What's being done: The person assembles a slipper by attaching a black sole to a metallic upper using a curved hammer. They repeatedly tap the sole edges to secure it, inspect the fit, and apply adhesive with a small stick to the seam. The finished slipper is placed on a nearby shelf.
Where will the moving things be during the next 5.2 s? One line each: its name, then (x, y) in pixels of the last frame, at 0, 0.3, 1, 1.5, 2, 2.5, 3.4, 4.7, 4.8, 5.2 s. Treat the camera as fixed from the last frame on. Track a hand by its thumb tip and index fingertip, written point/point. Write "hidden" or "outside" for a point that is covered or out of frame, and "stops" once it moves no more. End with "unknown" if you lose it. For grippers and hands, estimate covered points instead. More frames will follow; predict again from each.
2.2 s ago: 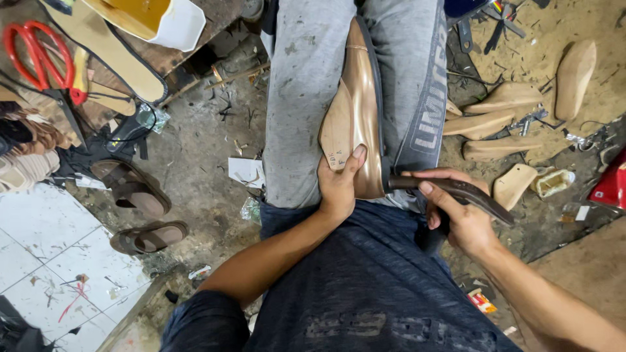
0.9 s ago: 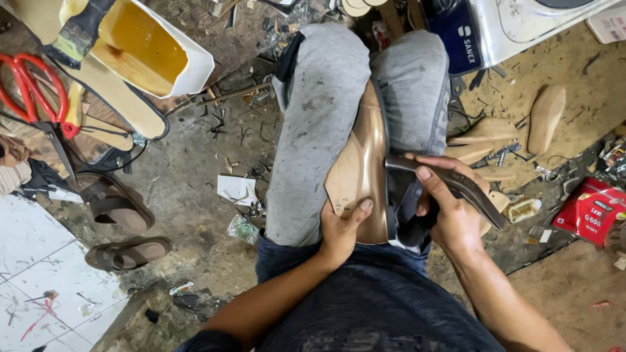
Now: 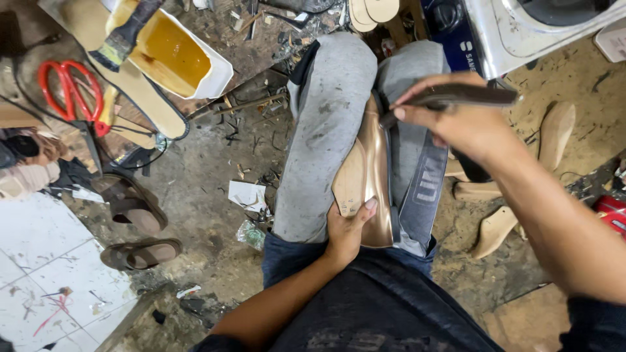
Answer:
metallic bronze shoe with black sole on a wooden last: (368, 174) (353, 164) (403, 83) (389, 154) (362, 140) (385, 145) (454, 110) (404, 98) (407, 100) (389, 107)
curved metal hammer with black handle: (455, 103) (464, 155) (405, 251) stops
left hand: (372, 201)/(367, 191) (353, 196)/(346, 176) (357, 196)/(306, 51) (400, 192)/(395, 131) (384, 172)/(378, 114) (401, 178)/(390, 104) (458, 140)/(487, 67) (288, 80)/(395, 26) (283, 66)/(389, 36) (242, 34)/(338, 59)
right hand: (400, 114)/(402, 106) (413, 142)/(413, 125) (507, 103)/(479, 86) (455, 90)/(449, 36) (383, 176)/(398, 130) (370, 208)/(423, 129) (439, 170)/(510, 84) (407, 146)/(473, 69) (407, 148)/(471, 71) (406, 170)/(459, 87)

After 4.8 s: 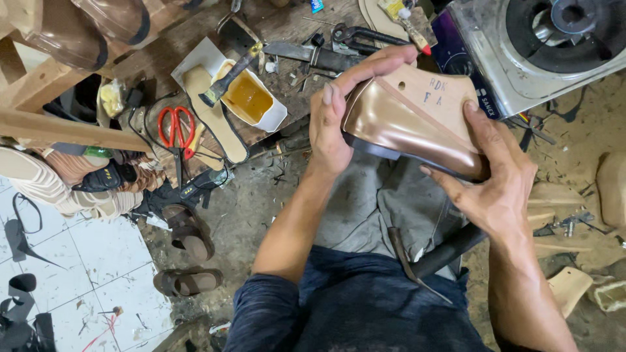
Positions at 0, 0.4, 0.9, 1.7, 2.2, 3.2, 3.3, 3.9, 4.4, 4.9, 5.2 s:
metallic bronze shoe with black sole on a wooden last: (416, 120) (404, 129) (402, 139) (412, 132) (416, 119) stops
curved metal hammer with black handle: (432, 261) (432, 261) (432, 261) (437, 276) outside (451, 159) (537, 206) (499, 175) (521, 202) (544, 142) (582, 148)
left hand: (324, 89)/(395, 74) (300, 80)/(364, 95) (313, 99)/(334, 94) (363, 125)/(348, 102) (364, 109)/(353, 91) (370, 107)/(358, 88) (368, 109)/(356, 90) (366, 106)/(354, 87) stops
right hand: (426, 169)/(469, 102) (426, 186)/(460, 114) (450, 175)/(471, 126) (449, 282)/(425, 248) (530, 238)/(521, 202) (431, 183)/(434, 179) (465, 195)/(464, 186) (458, 193)/(463, 187) (481, 200)/(487, 189) (492, 167)/(491, 166) (526, 171)/(512, 179)

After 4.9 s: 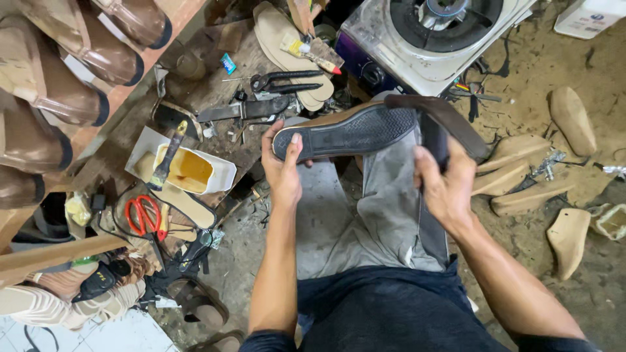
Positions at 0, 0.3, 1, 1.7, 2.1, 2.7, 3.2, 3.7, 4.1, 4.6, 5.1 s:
metallic bronze shoe with black sole on a wooden last: (346, 132) (345, 132) (345, 131) (345, 126) (351, 128) (357, 120) (353, 124) (337, 145) (333, 148) (310, 174) (359, 156)
curved metal hammer with black handle: (438, 125) (472, 119) (477, 168) (381, 192) (432, 257) (312, 163) (368, 190) (415, 274) stops
left hand: (296, 138)/(282, 123) (295, 138)/(281, 123) (297, 135)/(282, 120) (302, 132)/(286, 116) (277, 133)/(291, 121) (274, 126)/(288, 115) (274, 127)/(289, 118) (248, 144)/(284, 137) (245, 156)/(285, 132) (346, 180)/(294, 126) (362, 184)/(322, 129)
right hand: (419, 155)/(421, 153) (448, 148)/(443, 157) (438, 172)/(440, 171) (370, 192)/(381, 180) (375, 204)/(371, 183) (329, 173)/(336, 163) (371, 196)/(379, 189) (449, 204)/(452, 198) (381, 168)/(393, 129) (346, 208)/(341, 151) (362, 168)/(377, 125)

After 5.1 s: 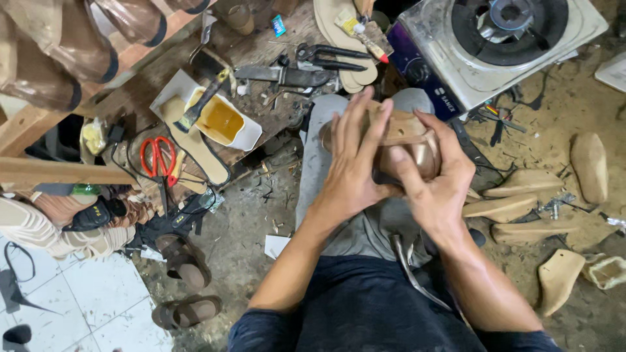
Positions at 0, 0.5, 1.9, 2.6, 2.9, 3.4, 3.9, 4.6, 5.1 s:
metallic bronze shoe with black sole on a wooden last: (403, 142) (425, 132) (439, 160) (471, 101) (601, 6) outside outside outside (390, 147)
left hand: (395, 172)/(375, 106) (312, 139)/(315, 114) (467, 250)/(471, 210) (356, 133)/(356, 108) (350, 165)/(355, 150) (343, 164)/(348, 149) (341, 162)/(345, 146) (342, 158)/(347, 144) (391, 117)/(366, 69)
right hand: (404, 154)/(429, 115) (520, 137)/(510, 117) (430, 95)/(397, 90) (530, 130)/(505, 115) outside outside outside (554, 6)/outside (425, 238)/(438, 192)

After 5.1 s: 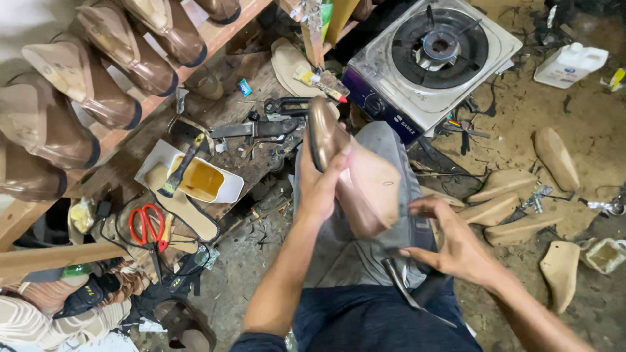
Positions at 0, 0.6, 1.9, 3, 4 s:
metallic bronze shoe with black sole on a wooden last: (357, 178) (338, 167) stops
curved metal hammer with black handle: (424, 291) (461, 189) (434, 162) (488, 198) (529, 188)
left hand: (350, 152)/(322, 115) (368, 183)/(366, 126) (370, 184)/(370, 129) stops
right hand: (411, 256)/(413, 210) (432, 201)/(434, 199) (412, 188)/(418, 187) (454, 199)/(450, 192) (487, 197)/(478, 188)

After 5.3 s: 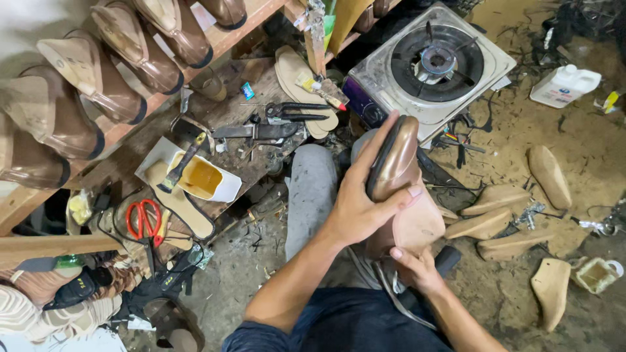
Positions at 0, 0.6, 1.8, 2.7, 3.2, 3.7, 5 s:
metallic bronze shoe with black sole on a wooden last: (403, 188) (410, 206) (415, 209) (419, 205) (392, 198) (368, 205) outside
left hand: (413, 193)/(394, 121) (389, 216)/(398, 180) (428, 226)/(425, 176) (432, 220)/(426, 175) (377, 201)/(367, 140) (344, 171)/(331, 128) (11, 229)/outside
right hand: (391, 250)/(390, 227) (443, 212)/(459, 192) (408, 227)/(408, 215) (410, 225)/(410, 218) (408, 244)/(411, 227) (402, 238)/(365, 221) (377, 183)/(373, 161)

